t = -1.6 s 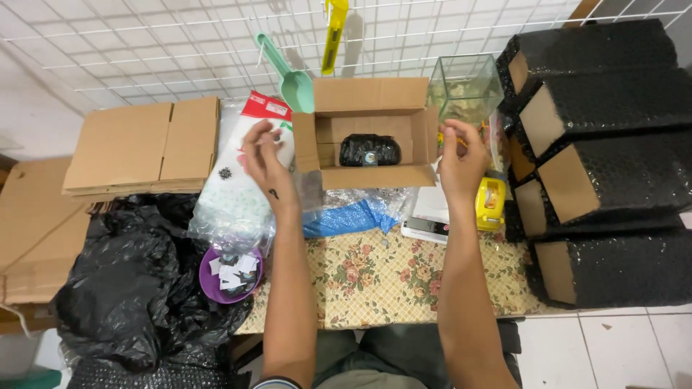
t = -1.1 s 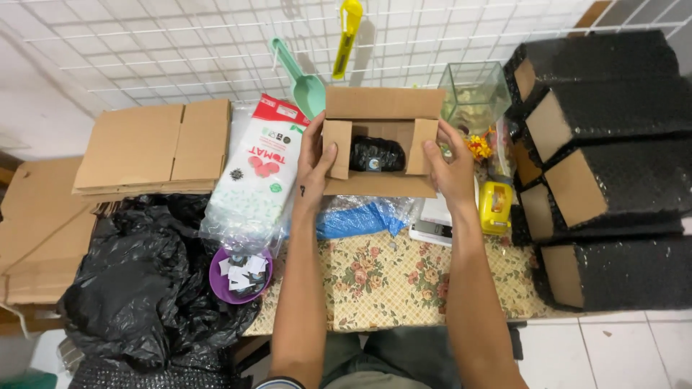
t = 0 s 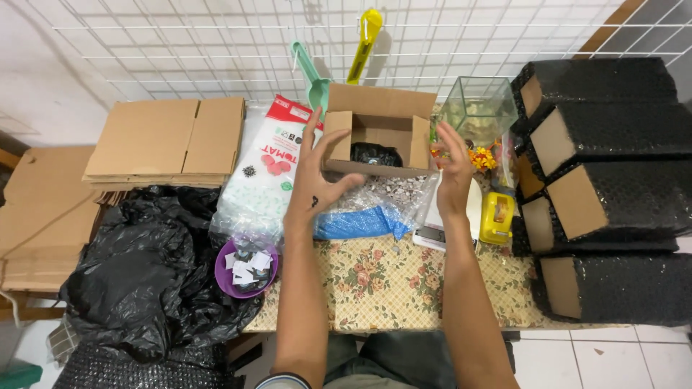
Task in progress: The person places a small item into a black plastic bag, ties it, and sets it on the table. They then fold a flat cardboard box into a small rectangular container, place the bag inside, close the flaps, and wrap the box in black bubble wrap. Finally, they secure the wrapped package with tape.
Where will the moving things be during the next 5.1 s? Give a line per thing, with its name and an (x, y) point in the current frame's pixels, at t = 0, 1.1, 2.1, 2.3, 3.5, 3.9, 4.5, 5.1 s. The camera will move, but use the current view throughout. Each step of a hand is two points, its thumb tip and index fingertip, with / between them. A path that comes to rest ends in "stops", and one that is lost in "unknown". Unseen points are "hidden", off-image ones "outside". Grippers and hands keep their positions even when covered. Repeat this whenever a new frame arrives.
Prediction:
small cardboard box: (377, 132) (388, 154) (371, 152) (378, 151) stops
left hand: (369, 182)/(348, 131) (359, 145)/(345, 131) (336, 143)/(329, 121) (356, 146)/(357, 129) (506, 216)/(516, 208) (506, 222)/(511, 209) (521, 213)/(530, 202) (506, 219)/(520, 207)
right hand: (453, 171)/(436, 127) (422, 152)/(472, 123) (405, 155)/(407, 138) (401, 153)/(408, 137) (512, 229)/(517, 225) (507, 226)/(508, 229) (513, 231)/(512, 233) (503, 238)/(500, 239)

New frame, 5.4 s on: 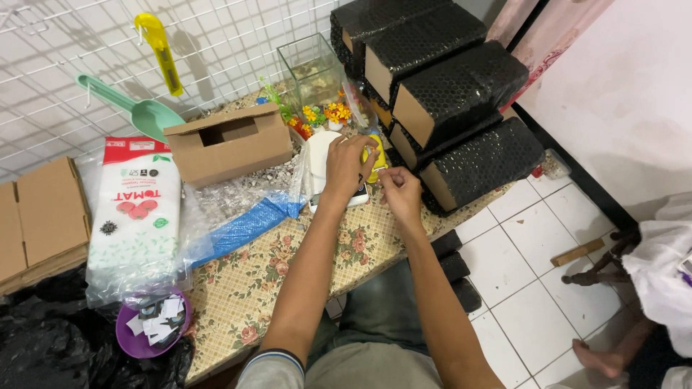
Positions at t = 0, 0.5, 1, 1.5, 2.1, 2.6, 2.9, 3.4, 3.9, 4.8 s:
small cardboard box: (229, 143) (229, 143) (229, 143) (229, 143) (229, 143) (229, 143) (238, 141) (251, 139) (255, 154) (255, 152)
strip of clear tape: (383, 171) (383, 169) (383, 177) (309, 167) (232, 177) (219, 163) (265, 137) (247, 148) (244, 150) (228, 159)
left hand: (377, 155)/(376, 147) (376, 152)/(374, 147) (376, 153)/(373, 146) (292, 169)/(291, 147) (228, 180)/(182, 155) (222, 172)/(194, 149) (187, 144)/(188, 132) (209, 138)/(210, 124) (218, 150)/(213, 130) (254, 187)/(226, 162)
right hand: (379, 172)/(378, 173) (381, 172)/(382, 174) (380, 179)/(382, 179) (329, 163)/(322, 161) (253, 162)/(240, 162) (230, 151)/(229, 149) (268, 132)/(266, 133) (254, 146)/(254, 150) (255, 143)/(254, 148) (237, 156)/(239, 159)

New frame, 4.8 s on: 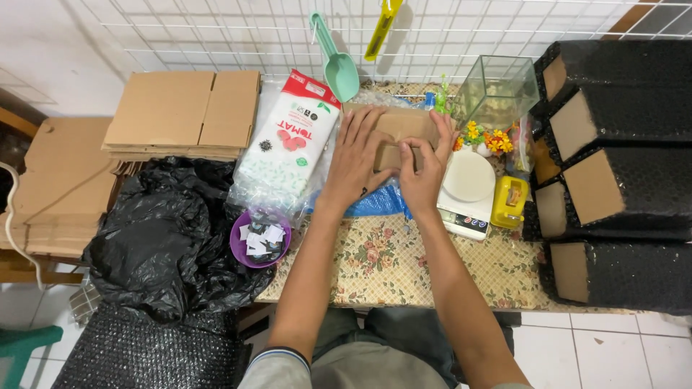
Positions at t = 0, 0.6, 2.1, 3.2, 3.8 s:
small cardboard box: (395, 137) (395, 136) (401, 134) (396, 112) (396, 112)
strip of clear tape: (400, 142) (395, 143) hidden (371, 148) hidden
left hand: (395, 173)/(390, 141) (392, 148)/(390, 133) (384, 138)/(390, 113) (257, 239)/(270, 224) outside
right hand: (403, 140)/(402, 144) (396, 141)/(399, 144) (406, 147)/(405, 143) (291, 232)/(278, 214) outside

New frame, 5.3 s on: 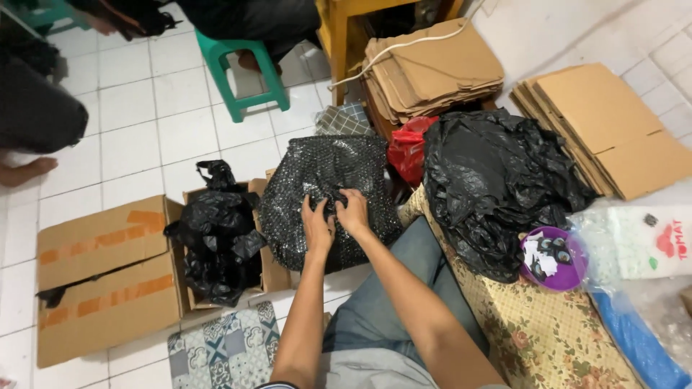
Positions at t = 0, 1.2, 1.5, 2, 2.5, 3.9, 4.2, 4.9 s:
small cardboard box: (688, 300) (688, 300) (688, 300) (688, 300) hidden outside outside outside
black bubble wrap sheet: (328, 200) (504, 196) (668, 289) outside outside outside outside outside
left hand: (330, 217)/(325, 199) (541, 222)/(550, 185) (677, 311)/(680, 208) outside outside outside outside outside
right hand: (336, 202)/(338, 190) (580, 228)/(573, 211) outside outside outside outside outside outside

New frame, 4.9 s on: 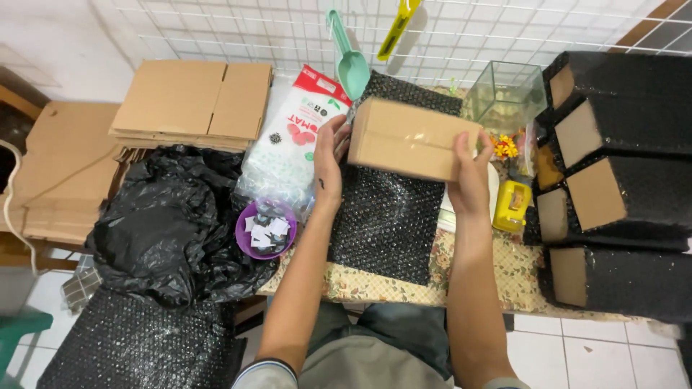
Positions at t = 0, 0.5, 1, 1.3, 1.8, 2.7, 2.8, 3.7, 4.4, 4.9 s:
small cardboard box: (414, 140) (399, 156) (403, 162) (404, 164) (403, 155) (404, 149) (404, 148) (397, 151) stops
strip of clear tape: (416, 138) hidden hidden hidden hidden hidden hidden (400, 140) (401, 145) (400, 146)
left hand: (327, 129)/(342, 117) (386, 127)/(366, 121) (388, 145)/(367, 136) (390, 148)/(373, 135) (391, 131)/(373, 121) (377, 117)/(384, 113) (375, 117)/(383, 111) (369, 85)/(376, 78) (357, 75)/(363, 62) (366, 70)/(370, 60)
right hand: (465, 132)/(479, 131) (454, 125)/(446, 123) (414, 123)/(415, 92) (414, 108)/(411, 102) (413, 109)/(412, 103) (425, 173)/(468, 118) (413, 194)/(448, 118) (411, 184)/(440, 123) (420, 184)/(441, 127) (418, 184)/(438, 129)

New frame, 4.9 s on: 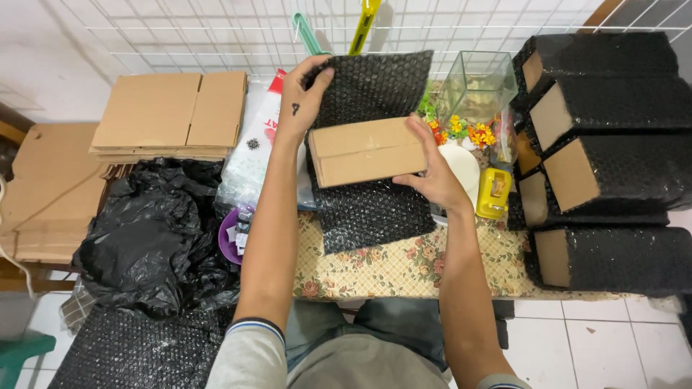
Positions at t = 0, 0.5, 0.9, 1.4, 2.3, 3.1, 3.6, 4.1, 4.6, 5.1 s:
small cardboard box: (368, 151) (378, 149) (384, 151) (387, 159) (386, 163) (389, 165) (390, 166) (391, 160) stops
black bubble wrap sheet: (373, 186) (368, 181) (371, 179) (375, 176) (377, 174) (374, 177) (376, 177) (374, 177) (376, 176) (374, 148)
left hand: (330, 69)/(334, 59) (365, 162)/(368, 146) (372, 168)/(382, 156) (377, 179)/(383, 145) (381, 169)/(386, 157) (380, 170)/(378, 166) (381, 171)/(379, 165) (379, 162)/(376, 159) (379, 160)/(377, 155) (381, 159)/(379, 141)
right hand: (392, 177)/(407, 121) (413, 143)/(445, 93) (390, 98)/(387, 82) (430, 132)/(430, 126) (392, 157)/(392, 151) (439, 129)/(435, 128) (443, 139)/(446, 137) (440, 139)/(442, 131) (427, 187)/(419, 179) (390, 186)/(384, 186)

